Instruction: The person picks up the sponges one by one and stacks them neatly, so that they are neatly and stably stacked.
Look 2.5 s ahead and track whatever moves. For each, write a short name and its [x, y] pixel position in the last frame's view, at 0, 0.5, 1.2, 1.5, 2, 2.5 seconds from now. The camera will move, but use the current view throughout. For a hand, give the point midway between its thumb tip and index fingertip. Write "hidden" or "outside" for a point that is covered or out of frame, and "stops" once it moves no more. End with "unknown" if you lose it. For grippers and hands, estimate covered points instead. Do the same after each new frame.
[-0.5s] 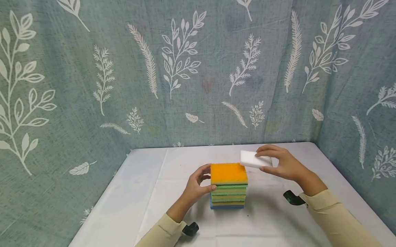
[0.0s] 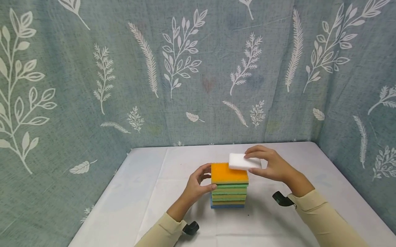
white sponge: [245, 162] [236, 166] [229, 169] stops
right hand: [239, 164] [230, 169] [224, 171] stops

